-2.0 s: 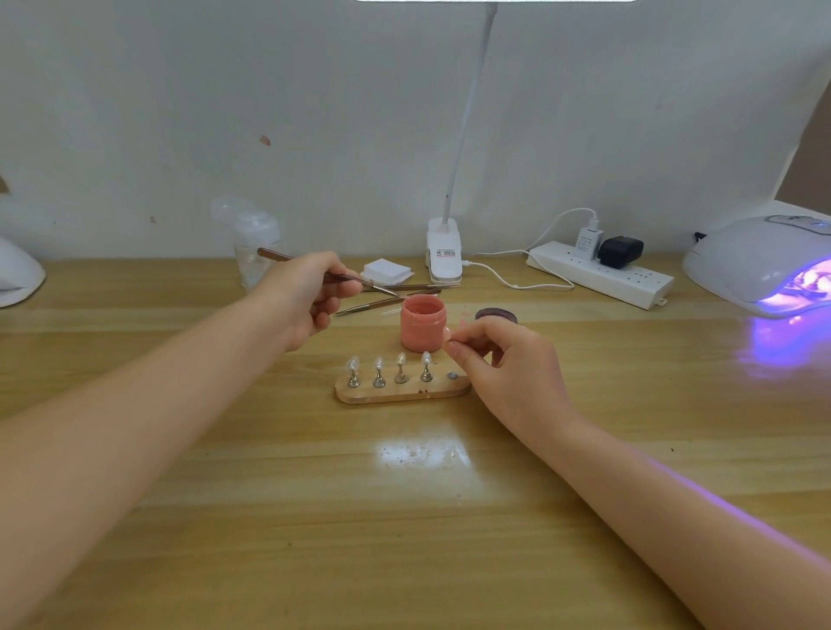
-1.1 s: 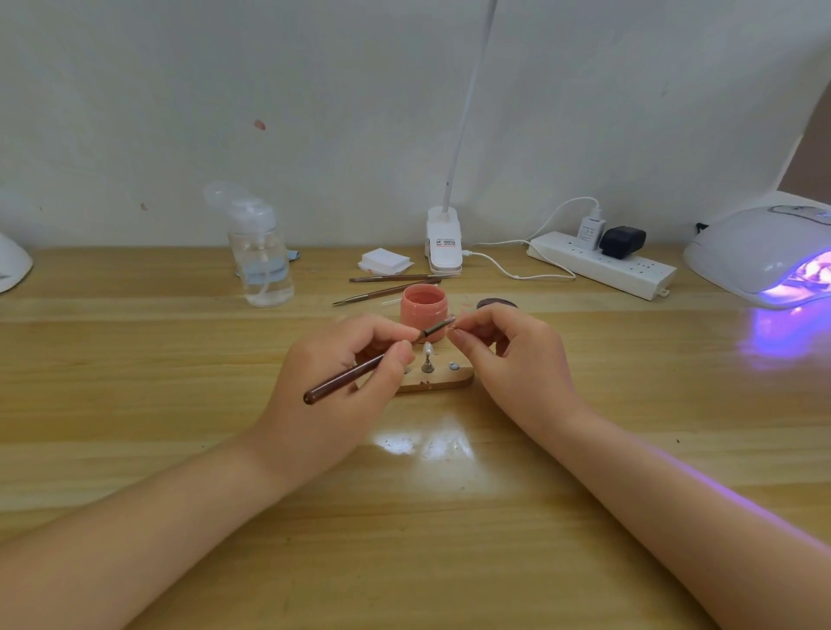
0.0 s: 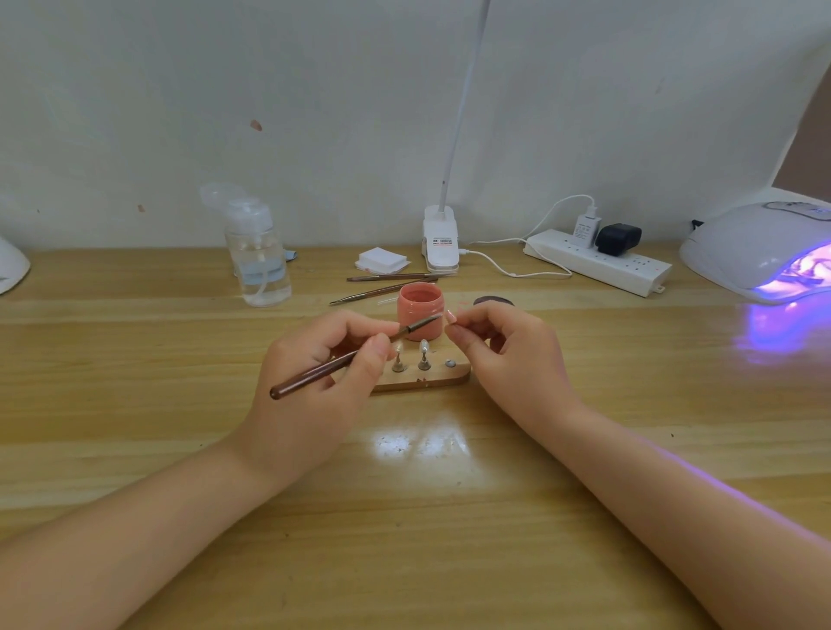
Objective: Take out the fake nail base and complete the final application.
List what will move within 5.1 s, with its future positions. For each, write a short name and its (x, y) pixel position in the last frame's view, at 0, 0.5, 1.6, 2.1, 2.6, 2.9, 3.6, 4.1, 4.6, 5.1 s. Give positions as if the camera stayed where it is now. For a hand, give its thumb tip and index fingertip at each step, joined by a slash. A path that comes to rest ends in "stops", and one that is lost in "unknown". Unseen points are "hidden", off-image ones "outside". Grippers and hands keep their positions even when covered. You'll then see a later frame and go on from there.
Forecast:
brown nail brush: (358, 355) (374, 363) (373, 370) (315, 333) (317, 335) (313, 336) (342, 348) (351, 277) (404, 251) (356, 245)
wooden nail stand base: (405, 374) (405, 374) (405, 374) (405, 374) (405, 374) (404, 375) (425, 369) stops
fake nail on metal holder: (451, 323) (450, 325) (454, 322) (451, 348) (454, 362) (458, 356) (458, 356) hidden hidden hidden
fake nail on metal holder: (423, 357) (423, 357) (423, 357) (423, 357) (423, 357) (423, 357) (451, 342) (448, 349) (443, 352) (446, 345)
left hand: (388, 337)/(401, 329) (404, 352)/(427, 338) (404, 353)/(418, 341) (332, 309)/(345, 299) (338, 312)/(350, 301) (344, 310)/(356, 303) (366, 330)/(383, 321) (366, 269)/(378, 270) (413, 256)/(412, 259) (362, 248)/(373, 255)
right hand: (451, 330)/(447, 329) (450, 330)/(447, 328) (452, 328)/(449, 323) (445, 347)/(451, 354) (443, 368)/(452, 362) (463, 380)/(505, 367) (448, 337)/(456, 350) (445, 348)/(443, 348) (440, 353)/(448, 356) (448, 353)/(450, 352)

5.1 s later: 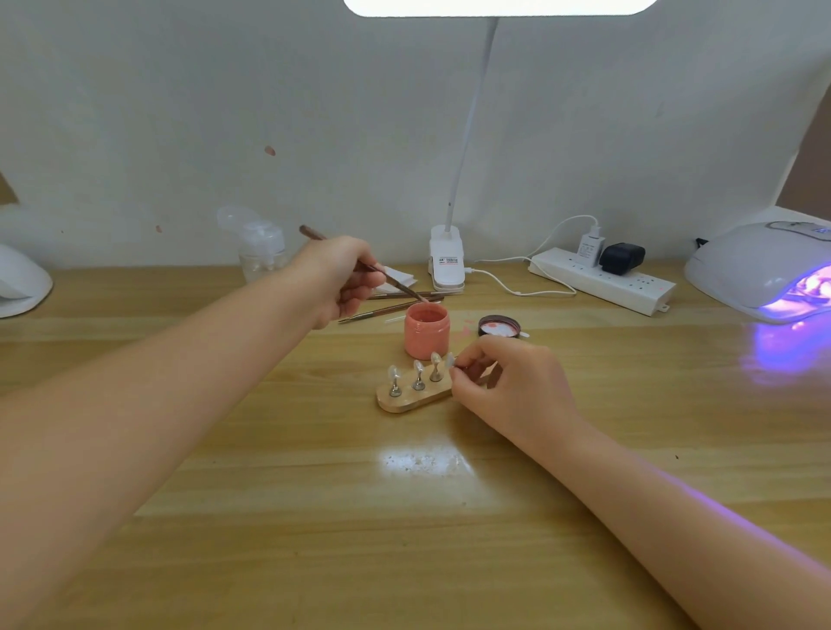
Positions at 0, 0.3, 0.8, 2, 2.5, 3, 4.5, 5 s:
brown nail brush: (365, 266) (337, 285) (365, 377) (360, 402) (370, 392) (350, 339) (334, 313) (378, 380)
fake nail on metal holder: (452, 368) (452, 360) (446, 355) (446, 355) (448, 352) (453, 350) stops
left hand: (371, 269)/(382, 276) (344, 285)/(357, 291) (390, 363)/(406, 351) (390, 380)/(410, 379) (396, 380)/(420, 367) (369, 328)/(391, 330) (348, 303)/(370, 305) (405, 360)/(422, 357)
right hand: (455, 373)/(457, 372) (454, 368)/(454, 368) (450, 362)/(446, 361) (451, 361)/(446, 361) (452, 360)/(445, 359) (456, 357)/(452, 358) (449, 351)/(448, 351) (450, 350)/(453, 347)

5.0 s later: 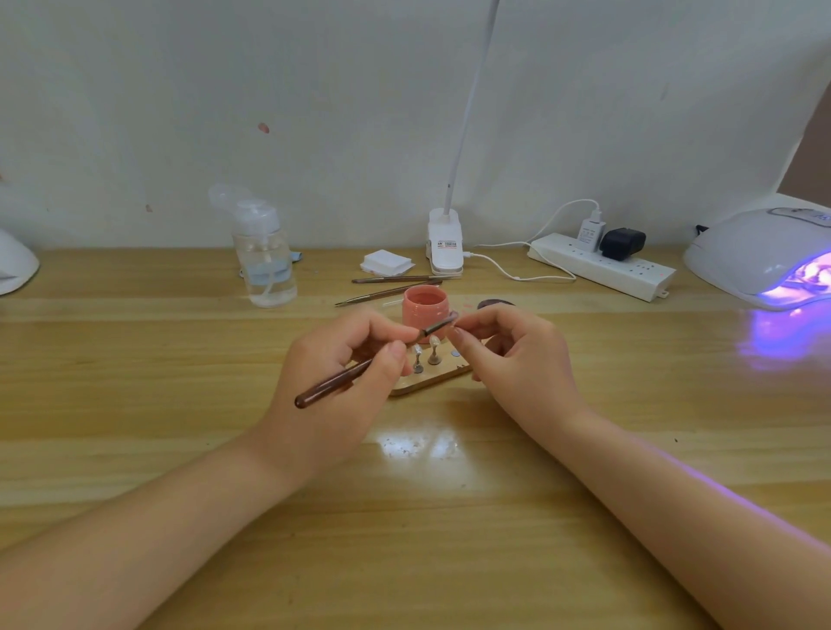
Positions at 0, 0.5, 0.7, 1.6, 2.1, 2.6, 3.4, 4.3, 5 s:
brown nail brush: (377, 360) (360, 357) (363, 362) (372, 355) (372, 363) (361, 358) (368, 345) (388, 389) (397, 371)
fake nail on metal holder: (454, 325) (455, 324) (457, 324) (454, 326) (455, 324) (455, 325) (458, 324) (466, 308) (464, 311)
left hand: (404, 340)/(421, 337) (386, 332)/(404, 339) (396, 341)/(409, 347) (398, 336)/(415, 331) (400, 341)/(415, 341) (394, 336)/(407, 338) (399, 323)/(412, 319) (404, 363)/(421, 353) (416, 357)/(438, 340)
right hand: (449, 332)/(452, 330) (450, 333)/(451, 329) (451, 332)/(452, 330) (451, 334)/(451, 333) (452, 333)/(451, 328) (452, 332)/(451, 328) (453, 329)/(452, 329) (466, 315)/(462, 310) (467, 317)/(465, 311)

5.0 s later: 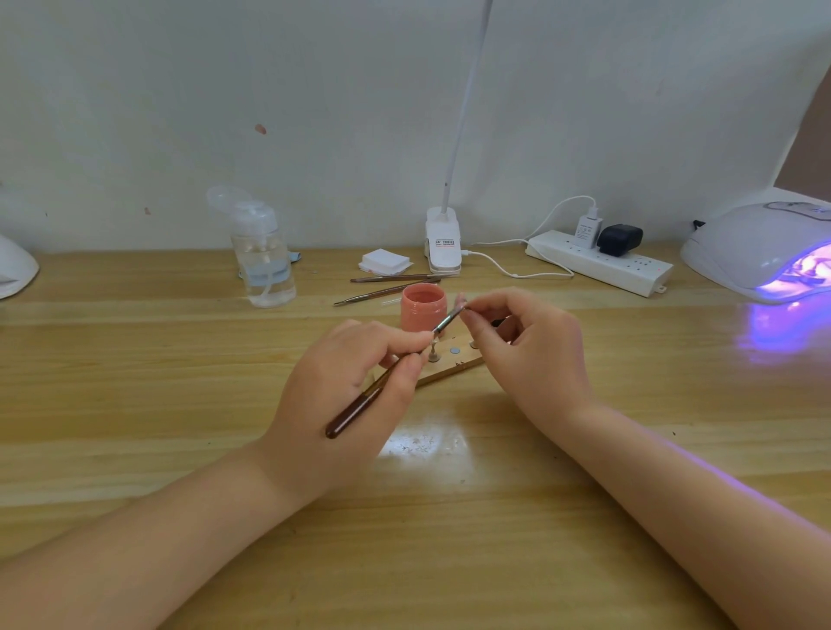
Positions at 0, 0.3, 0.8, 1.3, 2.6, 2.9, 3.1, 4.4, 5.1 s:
brown nail brush: (396, 368) (386, 351) (373, 355) (372, 344) (350, 234) (413, 240) (422, 253) (365, 360) (372, 362)
fake nail on metal holder: (462, 308) (464, 306) (464, 307) (460, 310) (448, 321) stops
left hand: (415, 353)/(436, 336) (410, 332)/(426, 319) (393, 333)/(417, 330) (392, 329)/(412, 320) (378, 219)/(373, 245) (426, 245)/(421, 252) (437, 272)/(426, 266) (394, 347)/(411, 323) (400, 347)/(417, 328)
right hand: (465, 314)/(463, 308) (466, 313)/(462, 310) (461, 316)/(457, 309) (460, 319)/(456, 316) (450, 331)/(448, 330) (449, 331)/(449, 332) (447, 330)/(447, 331) stops

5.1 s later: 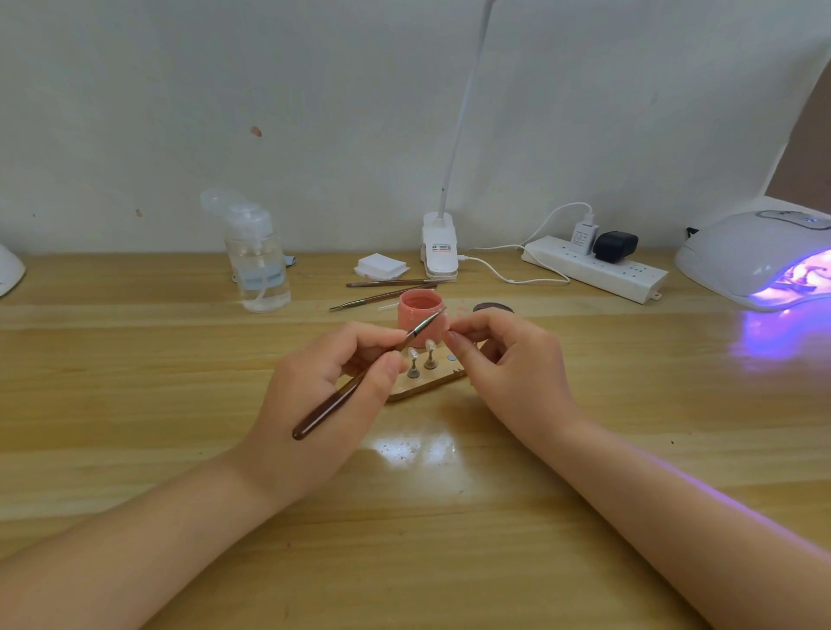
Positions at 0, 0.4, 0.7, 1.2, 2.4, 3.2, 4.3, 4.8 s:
brown nail brush: (370, 372) (369, 372) (361, 373) (364, 369) (323, 355) (346, 361) (391, 249) (403, 261)
fake nail on metal holder: (430, 356) (430, 356) (430, 356) (430, 356) (430, 356) (441, 356) stops
left hand: (398, 356)/(416, 337) (395, 354)/(414, 339) (387, 350)/(408, 337) (388, 348)/(407, 335) (349, 330)/(369, 333) (375, 343)/(392, 341) (397, 252)/(402, 268) (409, 272)/(411, 277)
right hand: (445, 337)/(444, 333) (447, 337)/(444, 332) (448, 334)/(446, 332) (446, 337)/(445, 333) (450, 343)/(454, 356) (443, 354)/(442, 358) (450, 360)/(449, 358) (445, 360)/(448, 361)

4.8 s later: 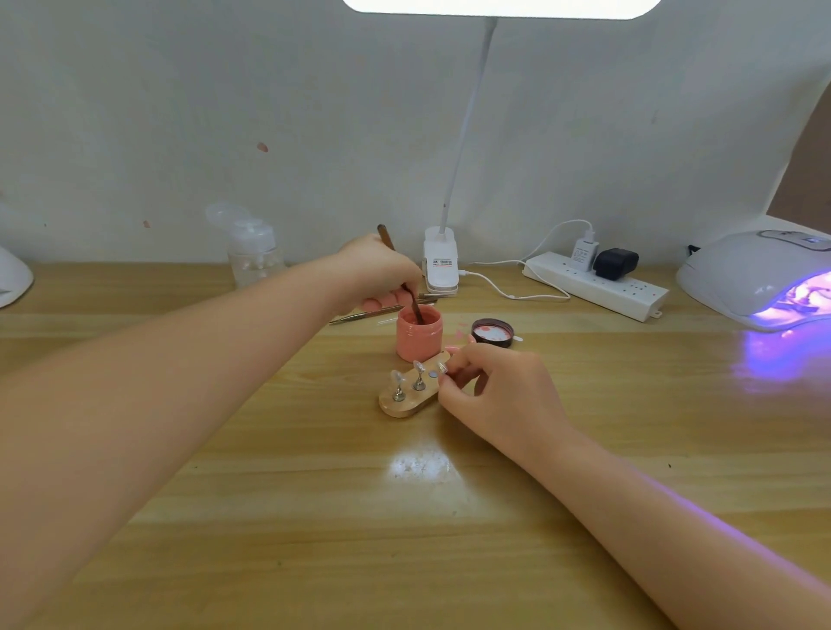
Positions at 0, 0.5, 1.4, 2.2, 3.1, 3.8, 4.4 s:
brown nail brush: (403, 277) (333, 285) (287, 356) (335, 353) (311, 335) (368, 387) (371, 382)
fake nail on metal holder: (443, 374) (443, 373) (449, 370) (449, 369) (459, 359) (453, 345) (451, 345)
left hand: (409, 287)/(410, 292) (342, 289)/(353, 291) (311, 345)/(327, 339) (348, 337)/(365, 329) (326, 317)/(345, 313) (398, 370)/(411, 353) (398, 367)/(411, 355)
right hand: (443, 376)/(445, 378) (443, 378)/(445, 382) (448, 379)/(452, 382) (451, 380)/(455, 384) (456, 368)/(460, 374) (455, 352)/(454, 353) (457, 350)/(454, 351)

